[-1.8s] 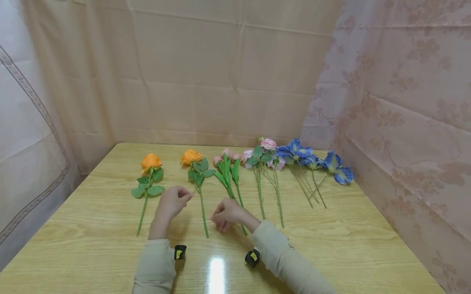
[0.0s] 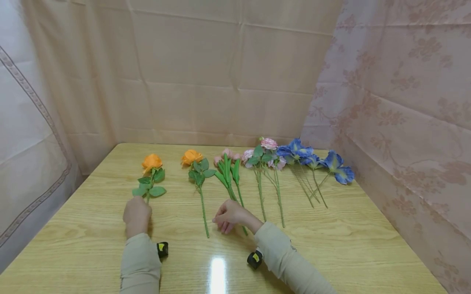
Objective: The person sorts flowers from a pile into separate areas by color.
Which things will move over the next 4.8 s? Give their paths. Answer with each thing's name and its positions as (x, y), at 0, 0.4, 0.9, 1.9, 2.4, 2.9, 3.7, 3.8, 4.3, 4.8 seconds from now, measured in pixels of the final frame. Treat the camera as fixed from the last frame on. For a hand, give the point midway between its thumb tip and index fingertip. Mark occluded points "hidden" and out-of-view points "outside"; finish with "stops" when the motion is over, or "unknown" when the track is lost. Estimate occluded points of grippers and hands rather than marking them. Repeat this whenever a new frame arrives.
orange rose: (150, 186) (150, 186) (150, 184) (188, 168) (206, 167) (210, 166) (211, 167) (211, 167) (208, 170) (207, 180)
left hand: (145, 210) (145, 211) (146, 209) (188, 197) (206, 199) (211, 200) (214, 201) (214, 201) (208, 199) (206, 202)
right hand: (215, 222) (216, 222) (216, 222) (213, 212) (211, 207) (210, 214) stops

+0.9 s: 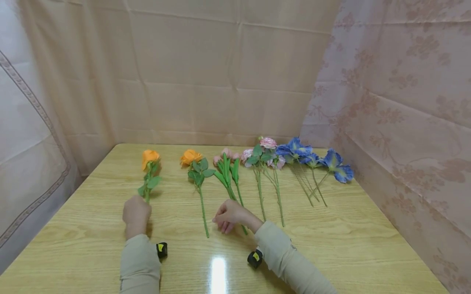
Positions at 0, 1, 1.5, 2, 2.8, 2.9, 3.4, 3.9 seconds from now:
orange rose: (149, 184) (187, 168) (205, 167) (209, 165) (210, 167) (210, 167) (207, 170) (206, 179)
left hand: (145, 209) (187, 197) (205, 199) (211, 199) (214, 200) (213, 201) (207, 199) (205, 201)
right hand: (215, 222) (213, 211) (211, 206) (209, 213) stops

